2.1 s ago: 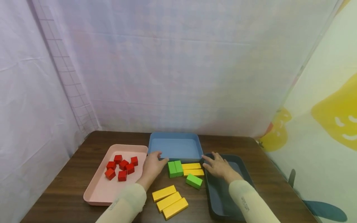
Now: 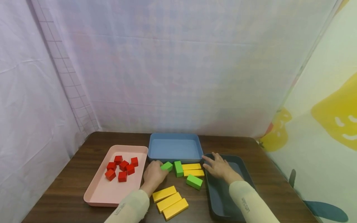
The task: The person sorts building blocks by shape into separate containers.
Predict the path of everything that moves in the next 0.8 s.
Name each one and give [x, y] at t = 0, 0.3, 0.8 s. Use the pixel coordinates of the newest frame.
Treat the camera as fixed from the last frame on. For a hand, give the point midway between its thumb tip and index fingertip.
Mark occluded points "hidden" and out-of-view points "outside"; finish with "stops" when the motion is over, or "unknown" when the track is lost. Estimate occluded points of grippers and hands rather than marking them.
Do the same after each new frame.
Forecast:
green rectangular block: [166, 167] [166, 164] [165, 154]
left hand: [170, 167] [171, 164] [170, 152]

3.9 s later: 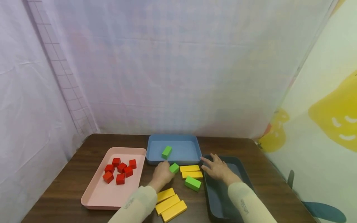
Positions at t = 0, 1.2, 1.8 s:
green rectangular block: [173, 168] [176, 160] [166, 144]
left hand: [176, 170] [180, 158] [171, 145]

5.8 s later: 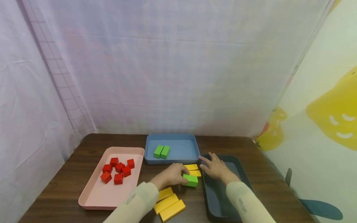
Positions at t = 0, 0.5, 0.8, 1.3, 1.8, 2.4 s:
green rectangular block: [190, 180] [188, 169] [184, 161] [177, 151] [174, 148] [173, 149]
left hand: [194, 177] [191, 166] [188, 159] [181, 150] [180, 151] [177, 147]

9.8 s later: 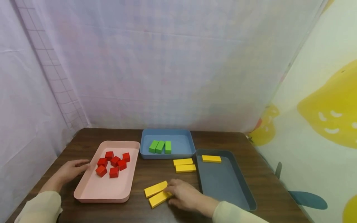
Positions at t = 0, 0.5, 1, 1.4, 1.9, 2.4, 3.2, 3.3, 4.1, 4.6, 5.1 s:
long flat yellow block: hidden [160, 198] [161, 199] [162, 201] [169, 185] [190, 171] [213, 166] stops

